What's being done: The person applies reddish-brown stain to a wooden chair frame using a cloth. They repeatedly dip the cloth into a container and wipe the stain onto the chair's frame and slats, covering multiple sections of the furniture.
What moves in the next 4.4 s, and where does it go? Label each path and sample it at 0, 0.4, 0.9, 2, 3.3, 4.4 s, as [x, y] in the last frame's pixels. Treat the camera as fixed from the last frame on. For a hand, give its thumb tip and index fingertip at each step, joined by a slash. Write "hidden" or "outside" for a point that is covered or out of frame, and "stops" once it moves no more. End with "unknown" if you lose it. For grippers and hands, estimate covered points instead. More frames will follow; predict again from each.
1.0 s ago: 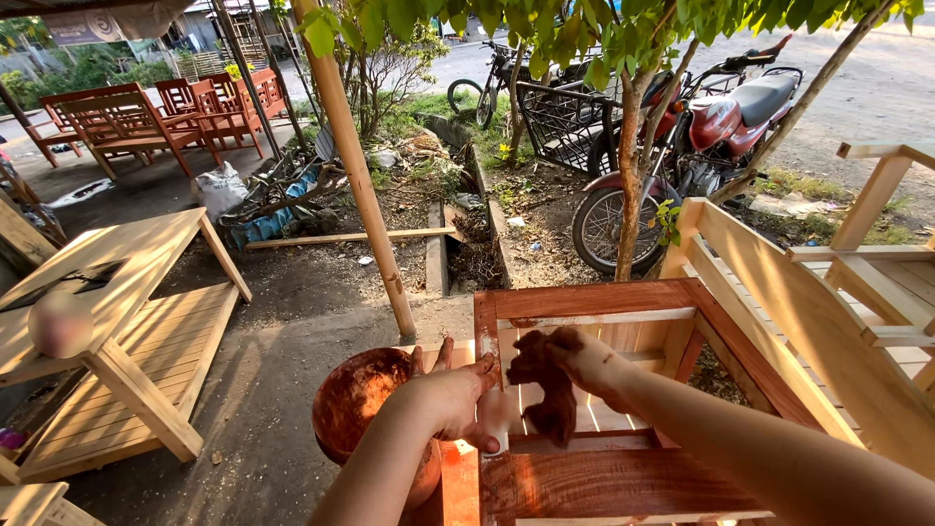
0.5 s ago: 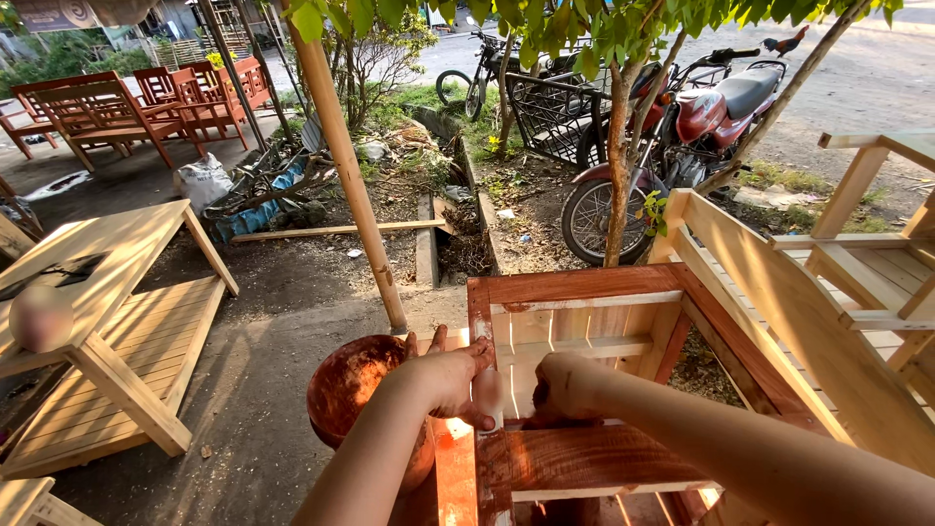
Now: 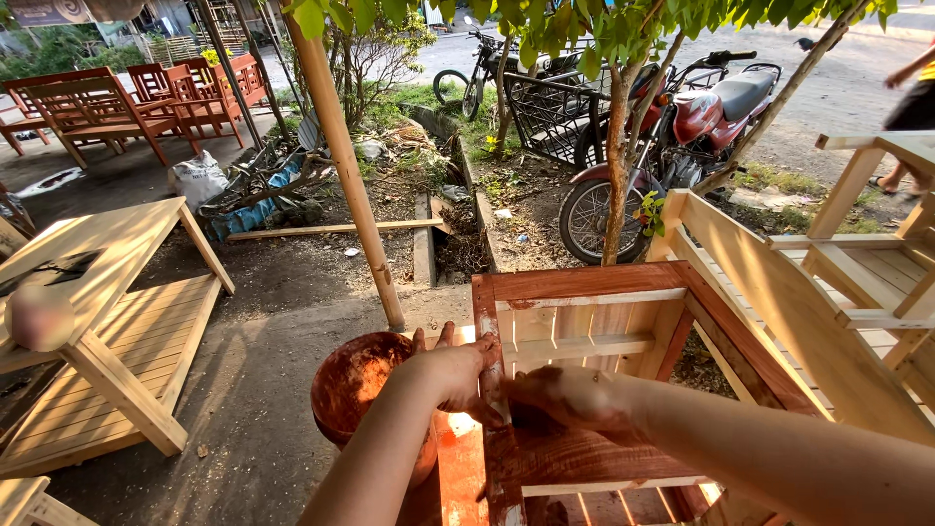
stain-soaked reddish-brown cloth: [535, 415] [515, 419] [534, 414] [526, 370] [513, 358] [525, 360]
left hand: [496, 434]/[498, 344] [457, 394]/[490, 352] [497, 435]/[499, 352] [494, 441]/[497, 350] [507, 448]/[504, 340] [501, 456]/[499, 351]
right hand: [512, 387]/[487, 384] [485, 394]/[502, 423] [502, 393]/[528, 421] [540, 309]/[521, 338] [485, 250]/[501, 269] [524, 299]/[491, 282]

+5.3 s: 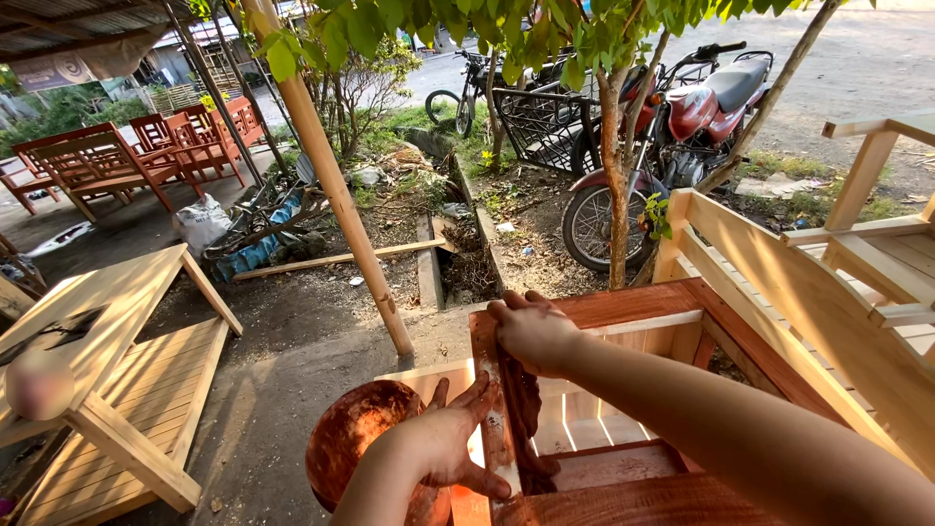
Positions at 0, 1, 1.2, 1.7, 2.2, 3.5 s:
stain-soaked reddish-brown cloth: [522, 397] [522, 416] [525, 428] [514, 390] [516, 413] [676, 376]
left hand: [507, 501]/[494, 386] [512, 497]/[498, 375] [505, 497]/[499, 383] [489, 490]/[484, 381] [494, 464]/[465, 364] [500, 495]/[491, 384]
right hand: [521, 346]/[512, 340] [499, 358]/[484, 368] [483, 351]/[472, 356] [516, 366]/[493, 323] [494, 349]/[485, 329] [682, 316]/[654, 299]

